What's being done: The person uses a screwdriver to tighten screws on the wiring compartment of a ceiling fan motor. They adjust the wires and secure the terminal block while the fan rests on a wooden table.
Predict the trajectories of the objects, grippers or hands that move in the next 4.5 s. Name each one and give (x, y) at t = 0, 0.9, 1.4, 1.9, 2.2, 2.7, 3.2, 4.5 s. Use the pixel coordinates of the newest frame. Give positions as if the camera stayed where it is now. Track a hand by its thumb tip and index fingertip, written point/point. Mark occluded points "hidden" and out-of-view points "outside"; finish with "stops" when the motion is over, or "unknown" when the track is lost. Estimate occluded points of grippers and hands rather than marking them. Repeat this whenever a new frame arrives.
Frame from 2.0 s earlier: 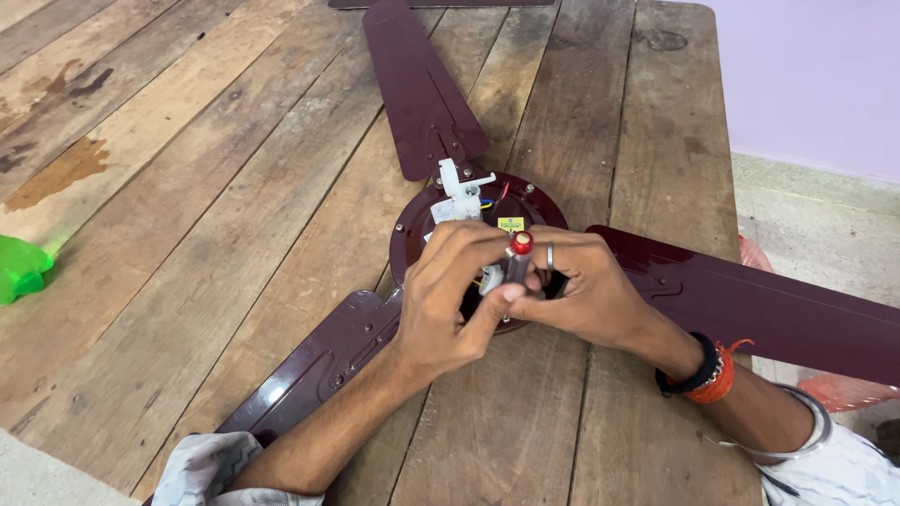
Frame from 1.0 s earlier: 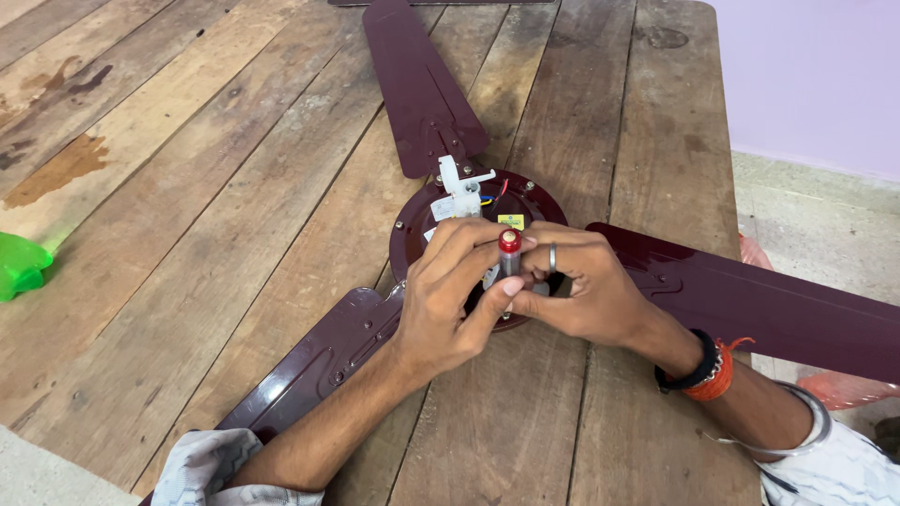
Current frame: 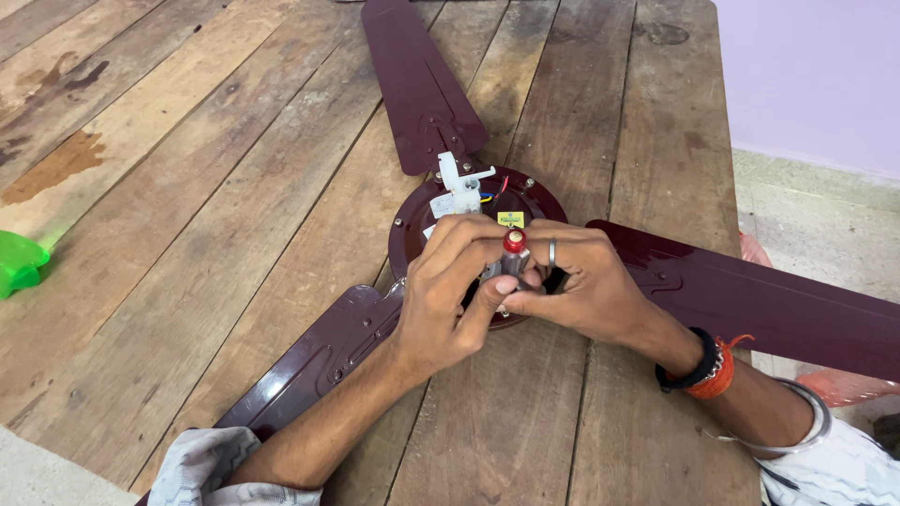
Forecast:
red-capped tester screwdriver: (513, 259) (511, 256) (511, 264) (512, 264) (519, 255) (518, 255) (516, 260) (546, 222)
left hand: (520, 282)/(510, 250) (522, 282)/(509, 249) (530, 293)/(509, 250) (531, 290)/(507, 257) (522, 277)/(512, 248) (516, 279)/(511, 243) (517, 284)/(508, 249) (485, 247)/(490, 234)
right hand: (501, 301)/(512, 279) (500, 300)/(508, 287) (501, 300)/(524, 287) (504, 302)/(521, 290) (504, 301)/(510, 286) (504, 299)/(516, 281) (505, 298)/(523, 282) (530, 248)/(523, 241)

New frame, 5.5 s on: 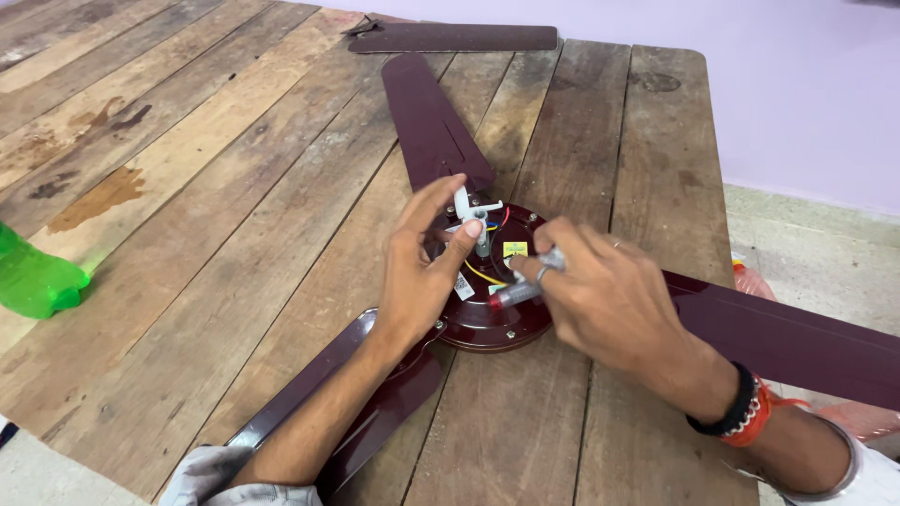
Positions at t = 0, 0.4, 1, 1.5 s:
red-capped tester screwdriver: (523, 291) (585, 259) (617, 211) (598, 242)
white cylindrical capacitor with yellow wires: (550, 261) (562, 207) (538, 211) (523, 233)
white plastic terminal block with bracket: (470, 215) (485, 226) (493, 223) (483, 216)
left hand: (477, 222)/(463, 177) (460, 225)/(469, 205) (493, 261)/(499, 220) (498, 260)/(497, 218)
right hand: (545, 288)/(526, 262) (546, 218)/(542, 182) (552, 212)/(569, 191) (538, 235)/(562, 237)

